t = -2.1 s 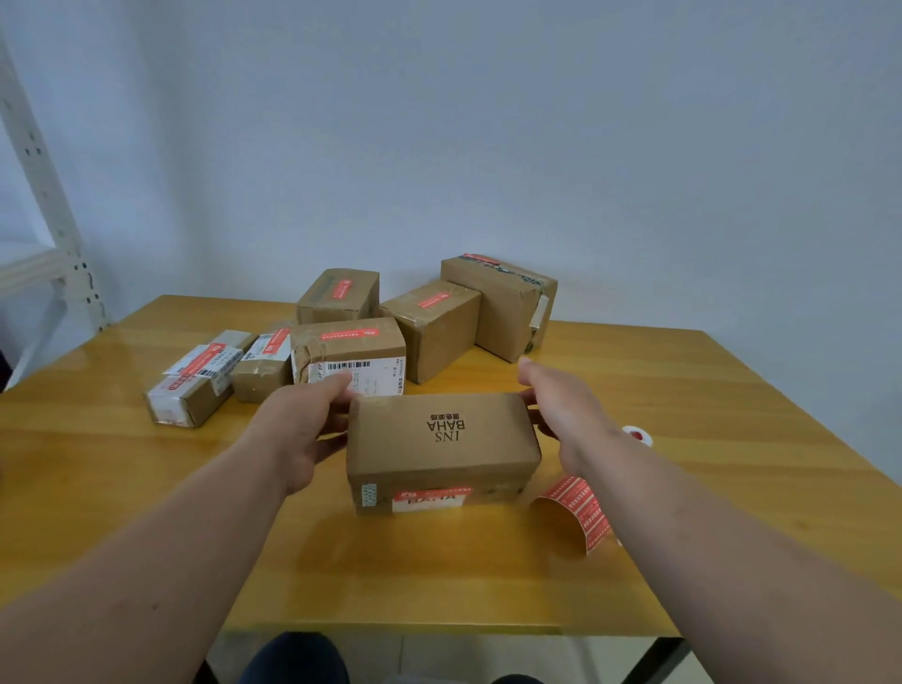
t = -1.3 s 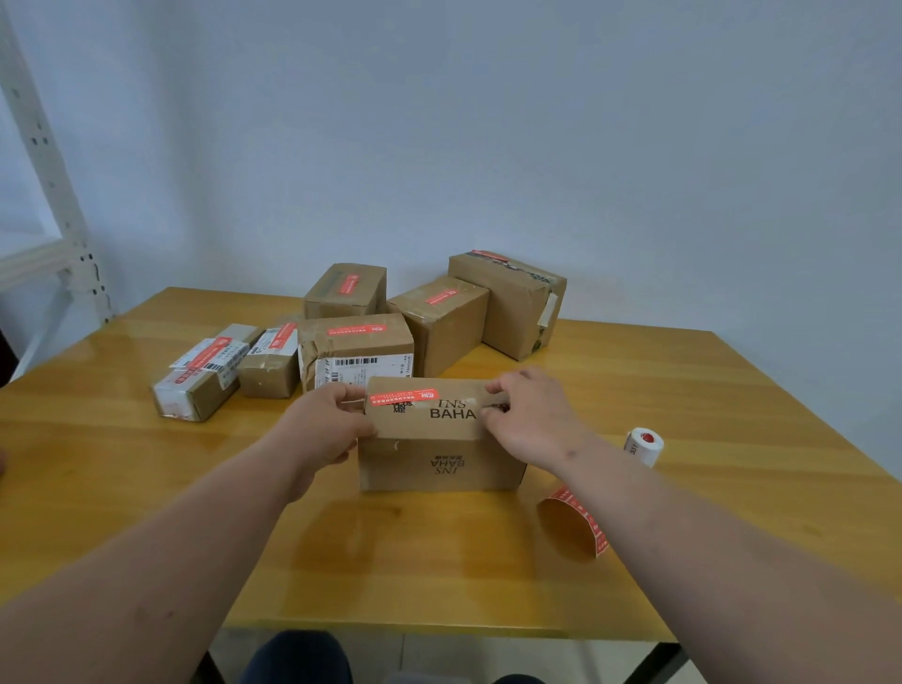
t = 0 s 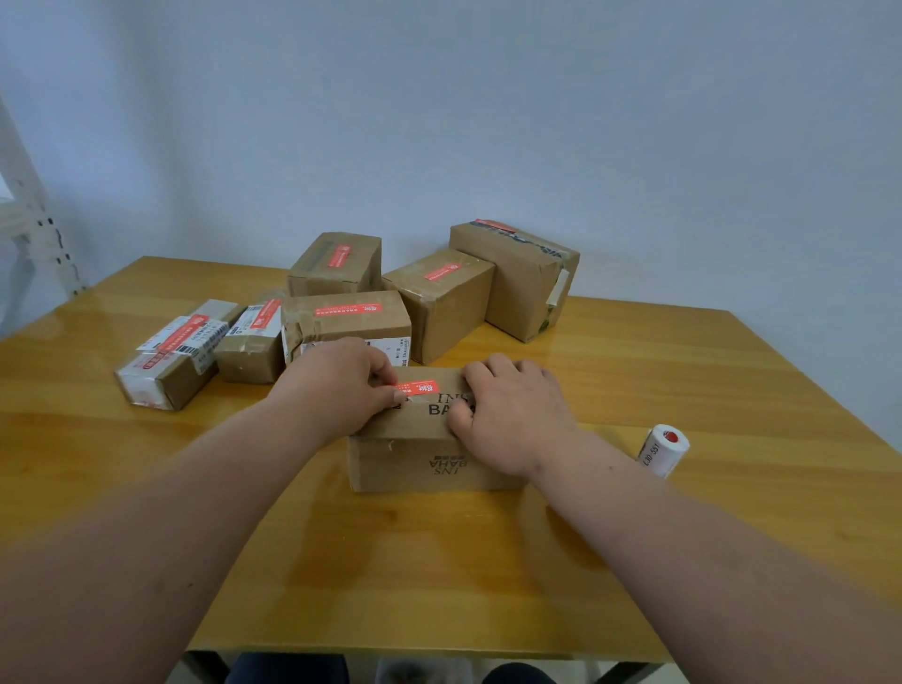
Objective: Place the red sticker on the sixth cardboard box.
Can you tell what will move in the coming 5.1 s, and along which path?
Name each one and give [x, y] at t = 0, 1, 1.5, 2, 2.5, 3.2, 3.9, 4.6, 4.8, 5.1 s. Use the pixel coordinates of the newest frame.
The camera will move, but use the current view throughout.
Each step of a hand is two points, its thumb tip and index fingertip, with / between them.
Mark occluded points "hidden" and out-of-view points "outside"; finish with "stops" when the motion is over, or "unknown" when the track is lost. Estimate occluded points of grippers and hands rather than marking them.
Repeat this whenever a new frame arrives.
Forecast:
red sticker: [407, 389] [407, 389] [407, 389] [407, 389] [407, 389] [384, 391] [361, 393] hidden hidden hidden
left hand: [409, 387]/[400, 382] [398, 386]/[404, 377] [392, 384]/[390, 382] [372, 401]/[373, 355] [377, 423]/[371, 363] [374, 428]/[376, 373] [372, 428]/[371, 372] [371, 427]/[374, 375] [373, 428]/[371, 370] [373, 425]/[369, 367]
right hand: [454, 393]/[467, 389] [447, 391]/[468, 391] [448, 390]/[467, 388] [435, 375]/[444, 363] [380, 386]/[383, 381] [376, 387]/[386, 404] [371, 385]/[378, 391] [367, 375]/[371, 383] [373, 374]/[378, 388] [372, 370]/[393, 386]

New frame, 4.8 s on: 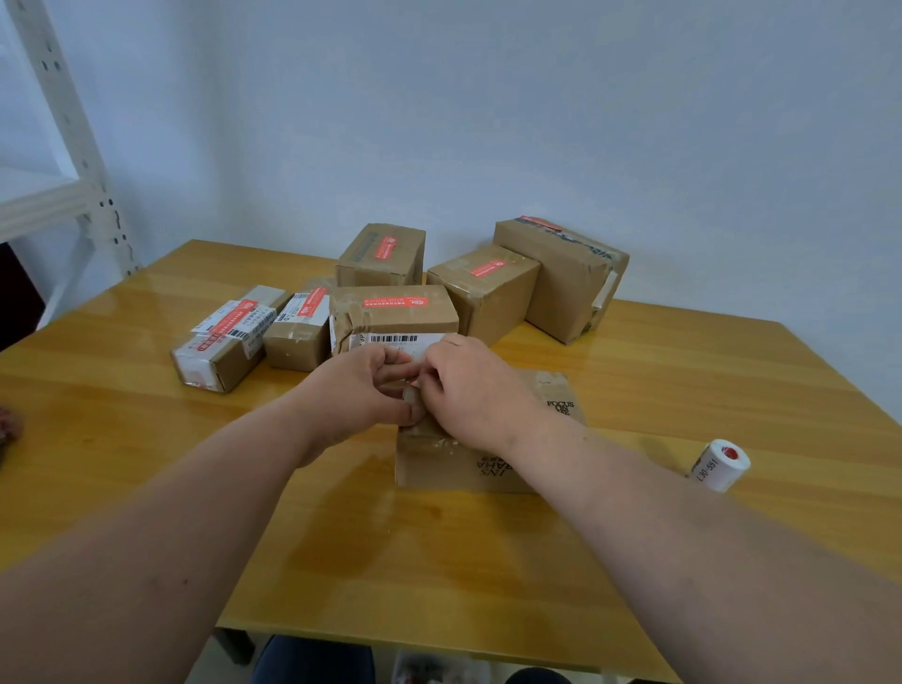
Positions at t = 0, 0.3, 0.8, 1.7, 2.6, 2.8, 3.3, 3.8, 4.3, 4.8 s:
red sticker: hidden hidden [480, 356] [530, 327] [508, 380] [528, 384] [532, 399] [526, 380] [525, 380] [514, 392]
left hand: [423, 423]/[421, 365] [423, 421]/[419, 362] [424, 422]/[424, 364] [426, 422]/[422, 361] [470, 362]/[468, 381] [459, 362]/[450, 382] [461, 369]/[450, 389] [458, 379]/[458, 377] [463, 367]/[451, 381] [461, 373]/[450, 386]
right hand: [424, 370]/[429, 384] [423, 365]/[445, 383] [495, 329]/[483, 342] [544, 306]/[528, 308] [475, 368]/[474, 370] [521, 335]/[519, 350] [499, 346]/[524, 384] [518, 365]/[525, 366] [529, 354]/[519, 360] [523, 376]/[512, 379]

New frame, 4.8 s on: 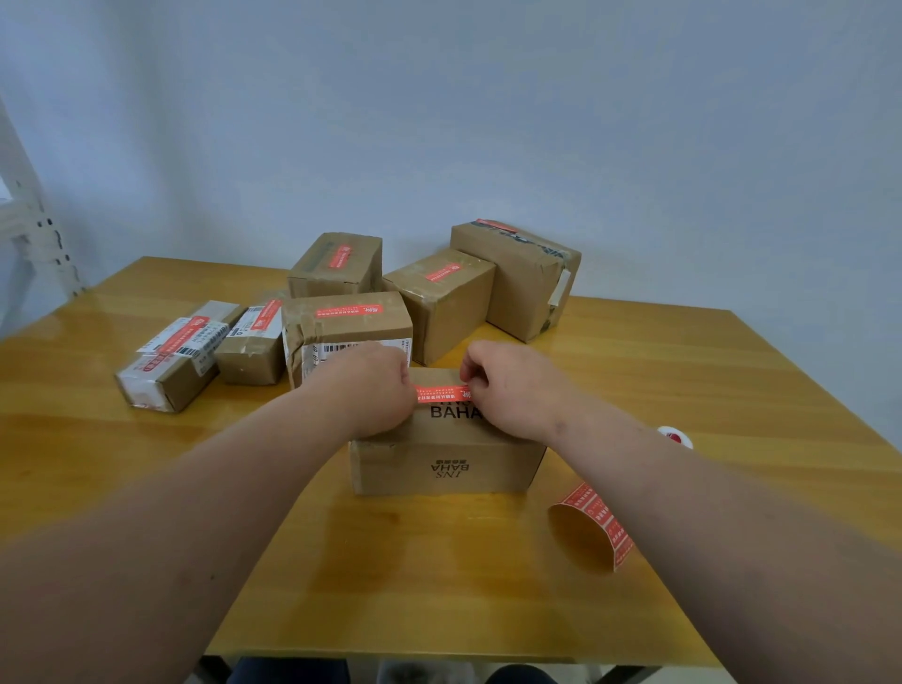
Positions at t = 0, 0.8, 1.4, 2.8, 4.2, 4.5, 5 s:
left hand: [412, 377]/[401, 392] [416, 382]/[400, 390] [411, 386]/[391, 389] [410, 384]/[395, 370] [401, 390]/[393, 368] [396, 386]/[392, 370] [406, 389]/[394, 371]
right hand: [473, 377]/[463, 381] [468, 383]/[464, 385] [477, 381]/[474, 381] [459, 385]/[474, 361] stops

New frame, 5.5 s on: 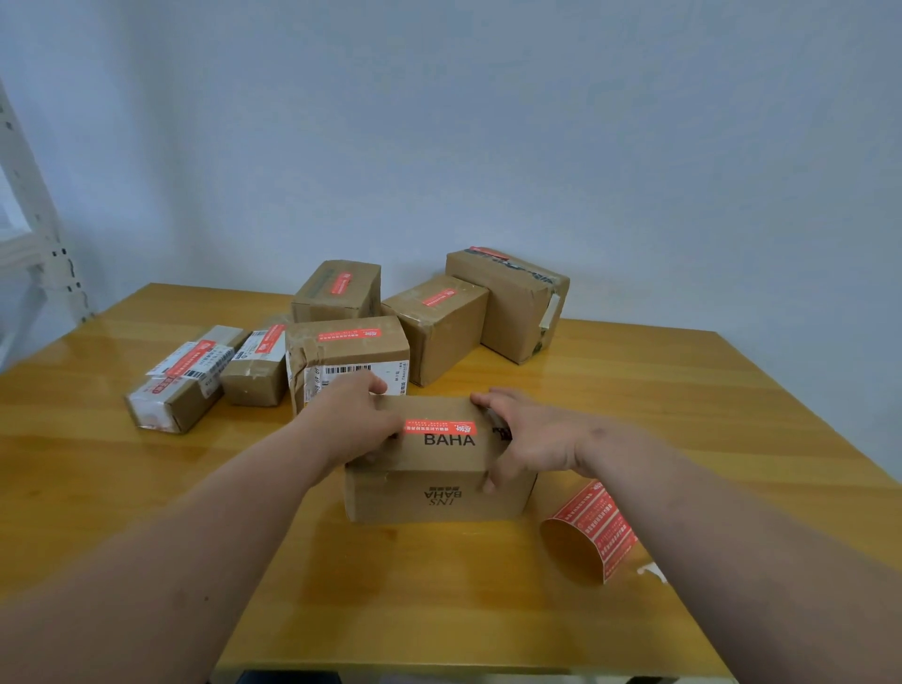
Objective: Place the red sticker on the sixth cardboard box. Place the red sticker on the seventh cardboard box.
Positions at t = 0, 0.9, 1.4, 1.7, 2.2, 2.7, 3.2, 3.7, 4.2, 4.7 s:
cardboard box printed INS BAHA: [441, 460] [428, 427] [471, 373] [493, 333] [497, 332] [497, 331] [498, 330] [504, 323] [526, 286] [504, 332]
large cardboard box with dark tape: [510, 300] [510, 300] [510, 300] [510, 300] [508, 296] [509, 298] [512, 301] [543, 310] [598, 294] [509, 320]
left hand: [407, 415]/[392, 388] [437, 454]/[400, 378] [494, 396]/[461, 341] [506, 362]/[475, 328] [507, 359]/[481, 331] [503, 368]/[478, 337] [491, 377]/[483, 336] [499, 373]/[484, 333] [516, 346]/[493, 306] [406, 246]/[401, 272]
right hand: [479, 487]/[470, 392] [477, 421]/[473, 366] [508, 362]/[514, 343] [532, 320]/[536, 302] [520, 298]/[549, 271] [520, 302]/[554, 277] [530, 310]/[558, 280] [553, 291]/[585, 246] [606, 264]/[664, 230] [577, 282]/[606, 239]

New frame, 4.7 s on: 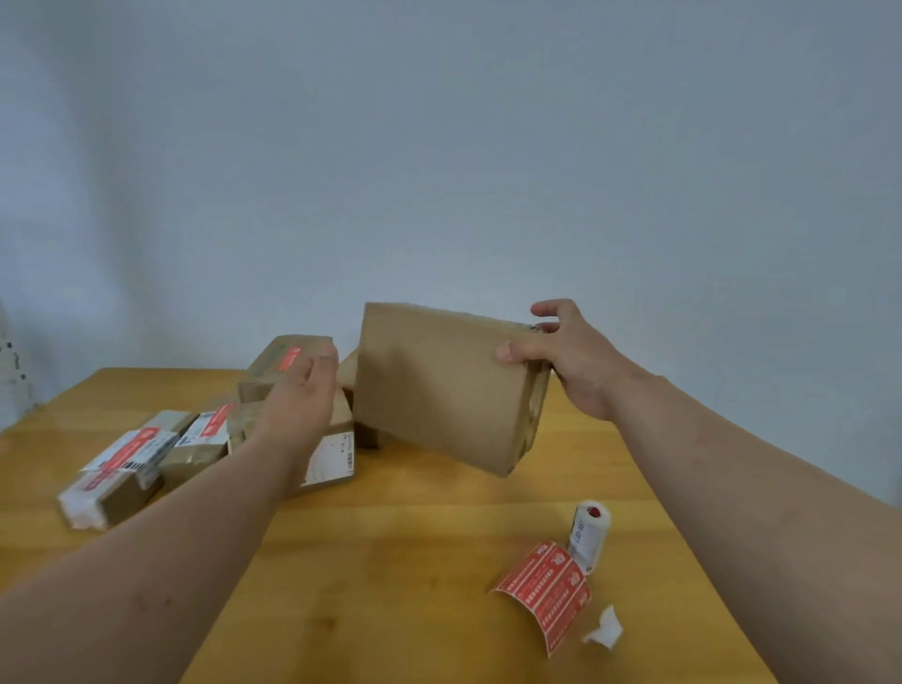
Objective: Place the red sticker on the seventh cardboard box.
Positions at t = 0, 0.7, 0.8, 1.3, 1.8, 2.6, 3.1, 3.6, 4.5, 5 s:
large cardboard box with dark tape: [451, 386] [376, 530] [375, 533] [382, 542] [382, 545] [380, 549] stops
red sticker: [440, 318] [440, 318] [440, 318] [440, 318] [356, 450] [356, 450] [354, 449] [356, 449] [352, 450] [348, 442]
left hand: [328, 334]/[333, 353] [337, 533]/[333, 451] [343, 521]/[330, 464] [343, 499]/[328, 442] stops
right hand: [491, 357]/[522, 311] [446, 530]/[431, 446] [432, 502]/[428, 448] [359, 464]/[365, 450] [358, 469]/[355, 461] [353, 470]/[349, 461] [348, 453]/[350, 463] [362, 466]/[345, 462] [353, 458]/[343, 461] [348, 438]/[337, 448]

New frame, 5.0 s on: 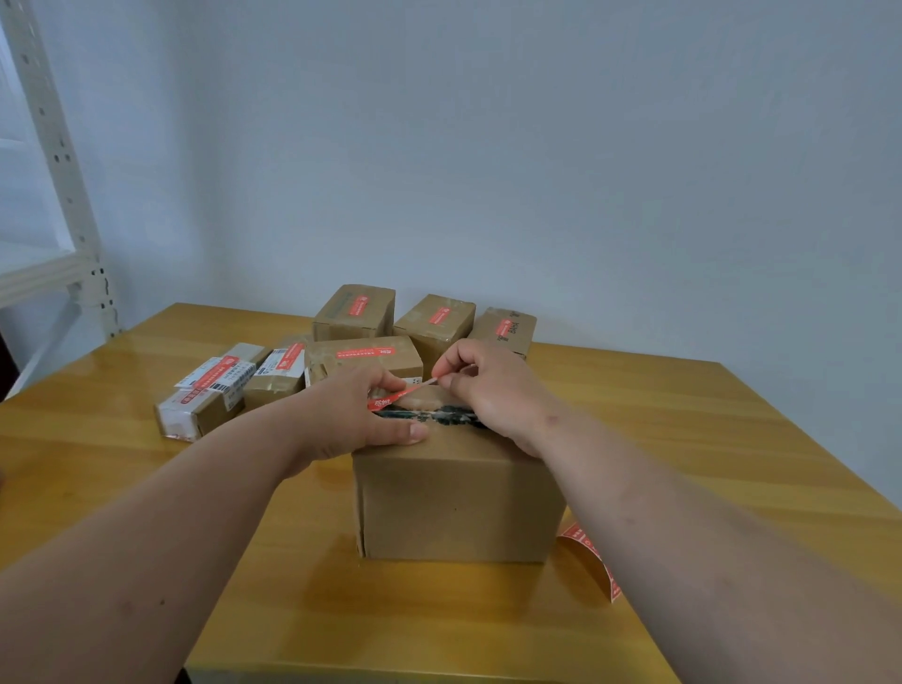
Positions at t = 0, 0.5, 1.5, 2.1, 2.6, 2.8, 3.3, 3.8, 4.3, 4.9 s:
red sticker: [402, 394] [436, 352] [446, 375] [444, 373] [455, 378] [454, 377] [455, 383] [459, 384] [456, 397] [458, 411]
left hand: [433, 427]/[413, 382] [432, 420]/[412, 376] [420, 364]/[401, 388] [412, 357]/[410, 386] [404, 373]/[426, 390] [420, 364]/[422, 392] [421, 367]/[405, 395] [407, 381]/[414, 399] [424, 380]/[404, 402] [429, 395]/[414, 409]
right hand: [437, 373]/[430, 380] [464, 336]/[452, 341] [495, 333]/[493, 353] [485, 369]/[472, 367] [520, 385]/[486, 363] [488, 363]/[487, 369] [502, 376]/[485, 360] [518, 381]/[493, 358] [485, 385]/[479, 371] [475, 404]/[473, 386]

